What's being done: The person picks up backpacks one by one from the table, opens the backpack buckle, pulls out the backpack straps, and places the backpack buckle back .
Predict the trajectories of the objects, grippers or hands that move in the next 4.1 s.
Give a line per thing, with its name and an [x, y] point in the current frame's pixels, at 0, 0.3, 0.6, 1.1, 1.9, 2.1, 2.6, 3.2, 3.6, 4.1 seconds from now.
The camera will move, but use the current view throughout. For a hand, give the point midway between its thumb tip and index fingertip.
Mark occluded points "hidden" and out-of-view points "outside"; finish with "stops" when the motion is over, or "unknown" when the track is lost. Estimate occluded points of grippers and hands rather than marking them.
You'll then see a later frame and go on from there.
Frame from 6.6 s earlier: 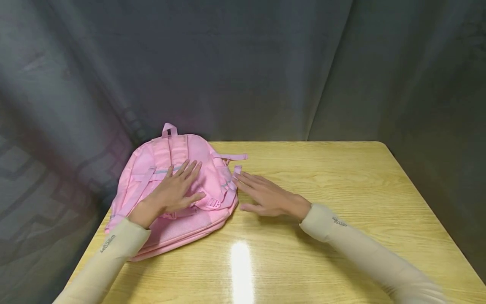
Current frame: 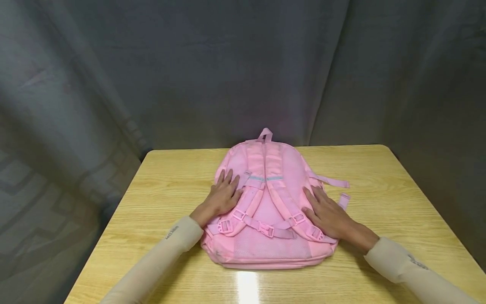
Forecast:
left hand: [243, 183] [243, 182] [258, 196] [268, 231] [266, 235] [267, 236] [268, 230] [268, 224] stops
right hand: [309, 200] [311, 195] [303, 193] [281, 225] [271, 237] [271, 237] [273, 232] [272, 224] stops

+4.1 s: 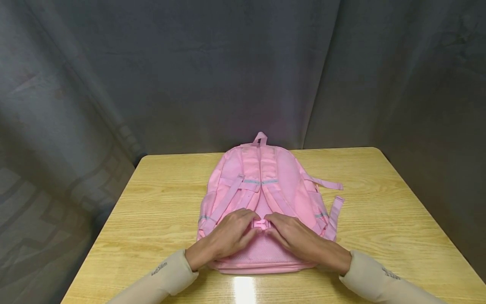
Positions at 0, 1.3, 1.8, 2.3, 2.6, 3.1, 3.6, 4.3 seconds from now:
left hand: [263, 228] [259, 226] [258, 225] [259, 224] [264, 229] [266, 237] [268, 235] [266, 216]
right hand: [267, 228] [270, 227] [274, 224] [278, 220] [279, 218] [279, 219] [278, 220] [276, 222]

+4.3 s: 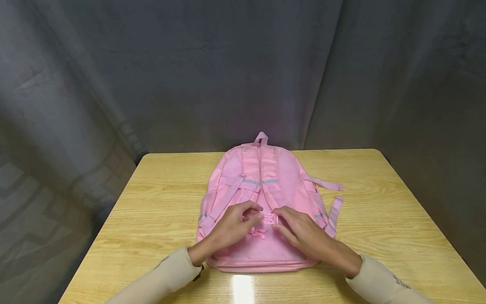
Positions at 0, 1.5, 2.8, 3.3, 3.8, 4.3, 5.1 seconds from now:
left hand: [266, 216] [270, 226] [271, 229] stops
right hand: [276, 222] [277, 226] [282, 234] [279, 234] [278, 233] [278, 234] [279, 237]

